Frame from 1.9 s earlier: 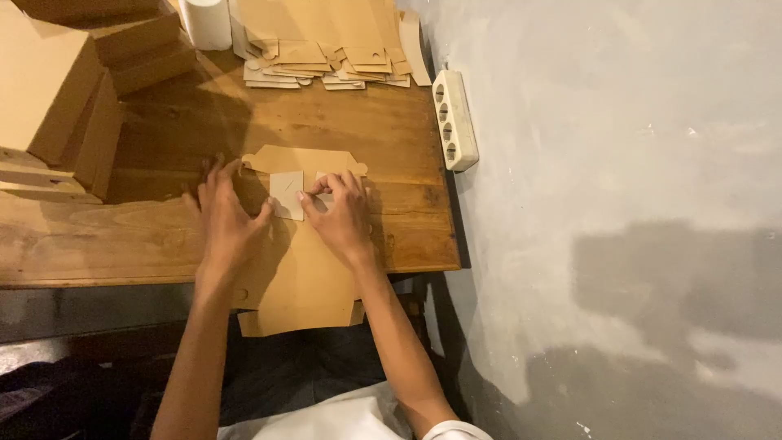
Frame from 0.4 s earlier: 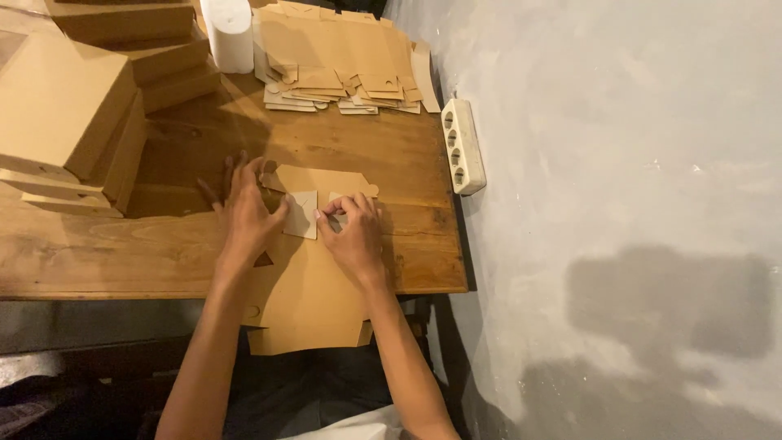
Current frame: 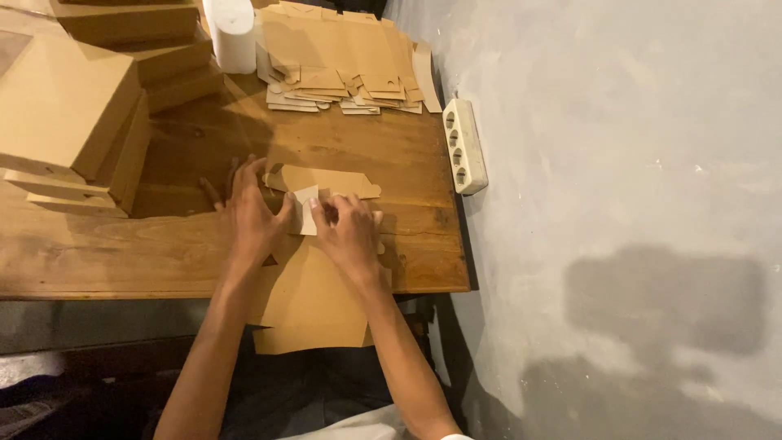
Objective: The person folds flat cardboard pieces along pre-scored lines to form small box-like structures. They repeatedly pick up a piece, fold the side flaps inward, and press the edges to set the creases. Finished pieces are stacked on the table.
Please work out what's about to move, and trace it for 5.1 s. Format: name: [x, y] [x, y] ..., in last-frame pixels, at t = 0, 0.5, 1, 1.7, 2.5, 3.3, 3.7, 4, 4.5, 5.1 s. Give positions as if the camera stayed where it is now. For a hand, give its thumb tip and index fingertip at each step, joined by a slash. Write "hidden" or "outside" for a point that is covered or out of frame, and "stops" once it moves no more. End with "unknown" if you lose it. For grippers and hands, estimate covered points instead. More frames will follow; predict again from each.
flat die-cut cardboard box blank: [318, 260] [319, 265] [335, 236] [323, 256] [330, 253] [333, 249] [302, 256] [289, 255] [287, 253] [281, 253]
left hand: [294, 194]/[265, 157] [209, 168]/[268, 155] [282, 182]/[280, 190] [228, 191]/[253, 205] [328, 233]/[315, 216] [355, 278]/[353, 242] [343, 257]/[328, 218] [358, 250]/[328, 209] [365, 298]/[354, 228] [362, 296]/[360, 235]
right hand: [311, 205]/[322, 216] [327, 206]/[321, 219] [391, 191]/[387, 193] [368, 219]/[380, 239] [342, 240]/[360, 214] [377, 221]/[386, 226] [364, 258]/[372, 259] [362, 270]/[365, 283] [388, 252]/[396, 235] [358, 269]/[352, 256]

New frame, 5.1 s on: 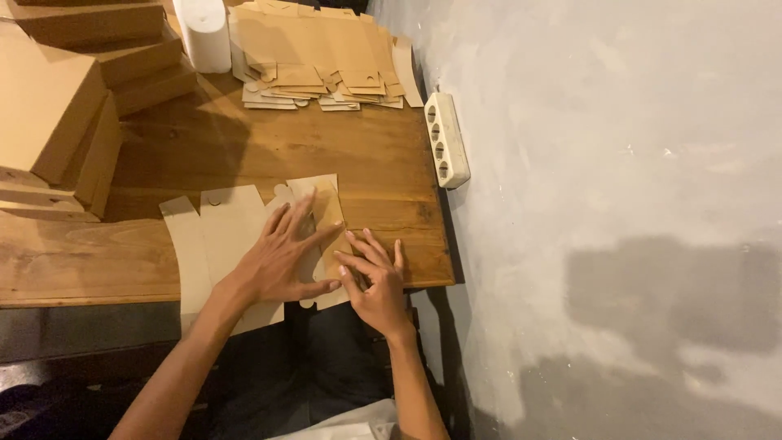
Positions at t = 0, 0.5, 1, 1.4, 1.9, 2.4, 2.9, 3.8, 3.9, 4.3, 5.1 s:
flat die-cut cardboard box blank: [259, 254] [262, 242] stops
left hand: [343, 294]/[340, 233] [339, 287]/[340, 228] [339, 280]/[335, 209] [339, 279]/[335, 207] [335, 279]/[333, 210] [337, 279]/[334, 210] [339, 279]/[333, 211] [338, 279]/[333, 210] stops
right hand: [337, 267]/[332, 255] [339, 258]/[357, 228] [341, 196]/[367, 175] [343, 208]/[364, 184] [346, 271]/[359, 238] [344, 212]/[362, 184] [344, 209]/[363, 183] [344, 227]/[363, 201] [344, 214]/[362, 189] [344, 197]/[361, 172] [342, 258]/[351, 231]

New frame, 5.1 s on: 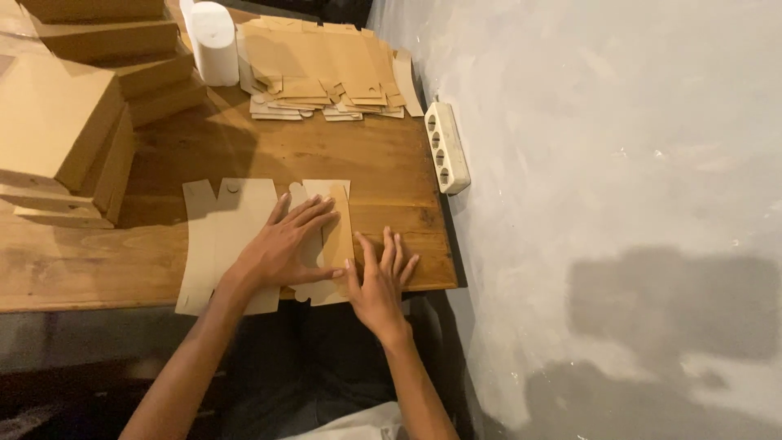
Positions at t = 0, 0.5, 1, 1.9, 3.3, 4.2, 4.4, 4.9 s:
left hand: [339, 281]/[337, 217] [343, 282]/[340, 215] [344, 282]/[340, 216] [342, 280]/[339, 216] [328, 258]/[332, 209] [313, 236]/[317, 198] [311, 239]/[318, 198] [308, 247]/[312, 223]
right hand: [348, 261]/[356, 234] [343, 203]/[358, 181] [347, 216]/[358, 191] [349, 245]/[360, 219] [350, 252]/[358, 229] [366, 229]/[350, 229] [367, 234]/[327, 215] [374, 235]/[366, 243]

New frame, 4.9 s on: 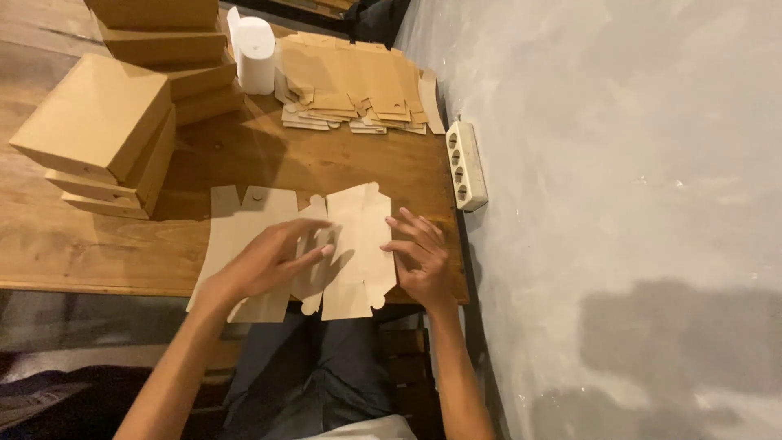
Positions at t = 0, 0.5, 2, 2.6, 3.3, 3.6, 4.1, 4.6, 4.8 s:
flat die-cut cardboard box blank: [297, 252] [284, 245] stops
left hand: [327, 250]/[332, 228] [271, 260]/[271, 215] [346, 269]/[343, 230] stops
right hand: [390, 244]/[382, 251] [398, 240]/[398, 237] [351, 272]/[356, 224] [355, 238]/[372, 208] [355, 242]/[378, 215] [356, 289]/[376, 252] [356, 243]/[386, 215] [358, 219]/[387, 196] [357, 234]/[388, 209]

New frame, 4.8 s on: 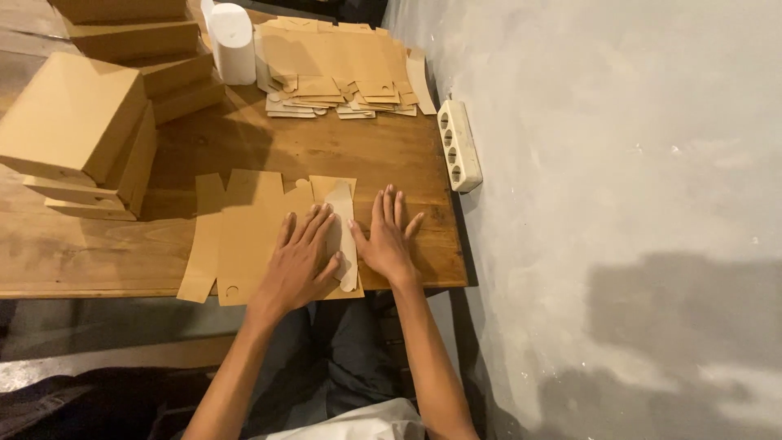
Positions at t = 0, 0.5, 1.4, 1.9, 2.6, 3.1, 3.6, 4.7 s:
flat die-cut cardboard box blank: [275, 238] [273, 239] [277, 238] [276, 241] [304, 218] [363, 249] [314, 210] [302, 210]
left hand: [341, 255]/[337, 217] [341, 257]/[336, 218] [342, 255]/[338, 218] [330, 250]/[328, 202] [342, 328]/[357, 302] [341, 264]/[303, 209] [327, 215]/[299, 170] [353, 290]/[340, 249]
right hand: [350, 221]/[380, 194] [356, 276]/[379, 241] [350, 194]/[371, 169] [353, 265]/[348, 227] [411, 204]/[409, 209] [409, 227]/[400, 217] [360, 247]/[368, 250] [351, 263]/[353, 247]

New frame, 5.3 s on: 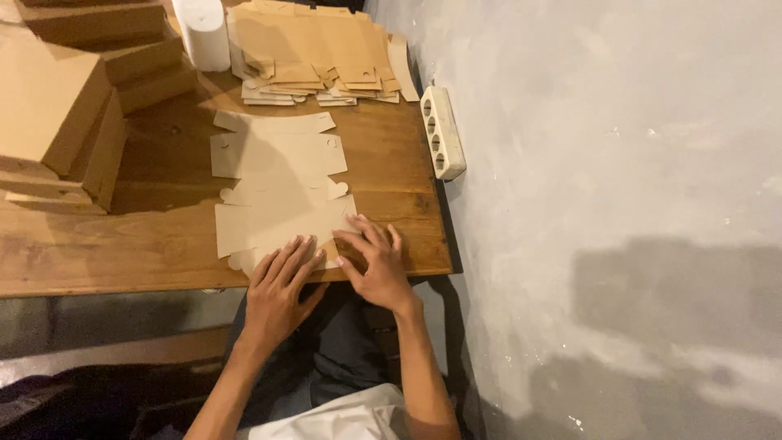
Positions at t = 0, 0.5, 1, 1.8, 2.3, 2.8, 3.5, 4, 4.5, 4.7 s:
left hand: [327, 283]/[324, 252] [326, 283]/[325, 254] [328, 284]/[324, 254] [329, 280]/[324, 257] [328, 281]/[325, 256] [327, 281]/[326, 256] [328, 282]/[325, 256] [327, 280]/[325, 256] [327, 282]/[324, 258] [307, 296]/[297, 273]
right hand: [337, 261]/[330, 235] [330, 243]/[349, 212] [335, 255]/[348, 219] [333, 245]/[340, 213] [333, 260]/[341, 229] [326, 233]/[343, 204] [335, 265]/[354, 233] [330, 242]/[351, 212] [332, 253]/[349, 224] [338, 259]/[349, 228]

